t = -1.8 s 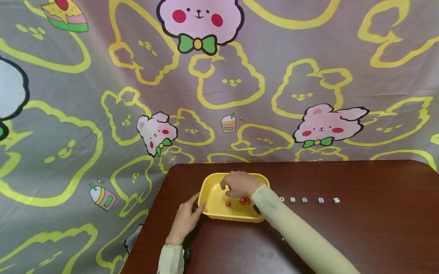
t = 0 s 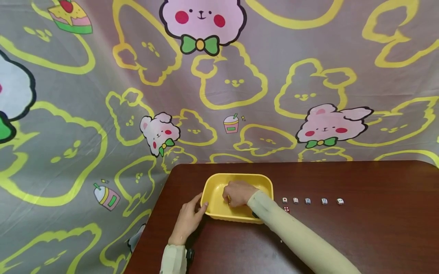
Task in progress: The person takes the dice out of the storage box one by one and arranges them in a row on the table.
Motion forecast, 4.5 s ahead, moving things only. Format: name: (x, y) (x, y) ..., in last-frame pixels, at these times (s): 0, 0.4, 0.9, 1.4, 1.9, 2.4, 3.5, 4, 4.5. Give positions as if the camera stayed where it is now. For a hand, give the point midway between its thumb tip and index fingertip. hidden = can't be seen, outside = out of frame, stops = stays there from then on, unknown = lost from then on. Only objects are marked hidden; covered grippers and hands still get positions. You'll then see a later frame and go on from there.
red die with white pips: (228, 201) (228, 199) (230, 194) (233, 192) (238, 189) (246, 189) hidden (272, 189) (285, 194)
right hand: (231, 204) (232, 203) (231, 200) (233, 198) (239, 195) (246, 194) unknown

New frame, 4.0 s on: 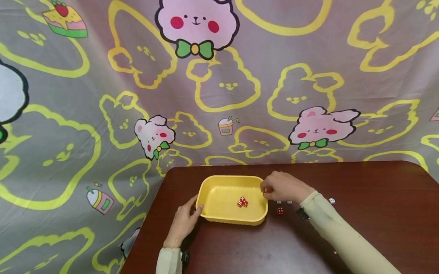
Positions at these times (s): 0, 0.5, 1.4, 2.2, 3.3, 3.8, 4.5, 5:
red die with white pips: (265, 190) (279, 194) hidden hidden (293, 209) stops
right hand: (264, 196) (278, 197) (292, 208) (294, 211) (288, 202) (279, 201) (255, 192) (244, 191)

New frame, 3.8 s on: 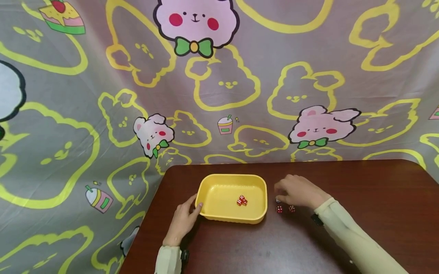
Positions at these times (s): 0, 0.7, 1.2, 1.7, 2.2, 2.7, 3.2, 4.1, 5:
right hand: (278, 200) (255, 191) (243, 190) (235, 190) (231, 190) (237, 193) (238, 191) (240, 195) (241, 192)

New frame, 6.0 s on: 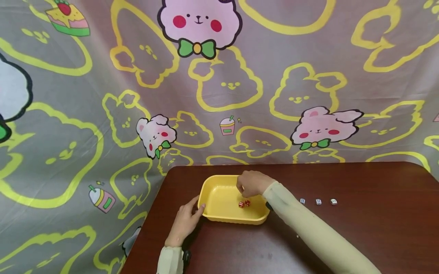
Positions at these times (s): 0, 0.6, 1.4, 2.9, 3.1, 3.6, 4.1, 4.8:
red die with white pips: (244, 189) (249, 188) (264, 190) hidden hidden hidden hidden hidden
right hand: (245, 195) (249, 195) (262, 198) (295, 204) (299, 204) (301, 207) stops

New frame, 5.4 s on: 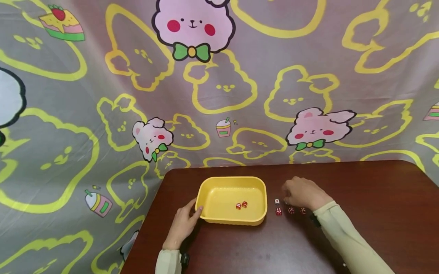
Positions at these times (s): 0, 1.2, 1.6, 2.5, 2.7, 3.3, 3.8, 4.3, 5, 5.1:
right hand: (285, 200) (242, 199) (239, 199) (236, 201) (237, 200) stops

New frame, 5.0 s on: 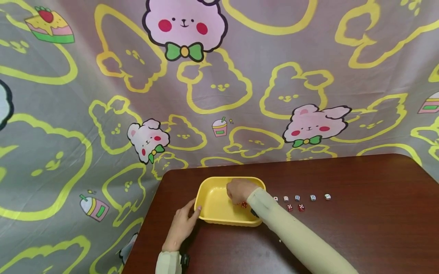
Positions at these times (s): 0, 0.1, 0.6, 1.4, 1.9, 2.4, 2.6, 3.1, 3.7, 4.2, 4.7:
red die with white pips: hidden hidden hidden hidden (252, 193) (263, 193) hidden hidden hidden hidden hidden
right hand: (237, 198) (238, 198) (238, 199) (246, 199) (253, 200) (263, 200) (267, 199) (281, 201) (293, 203) (304, 202) (310, 207)

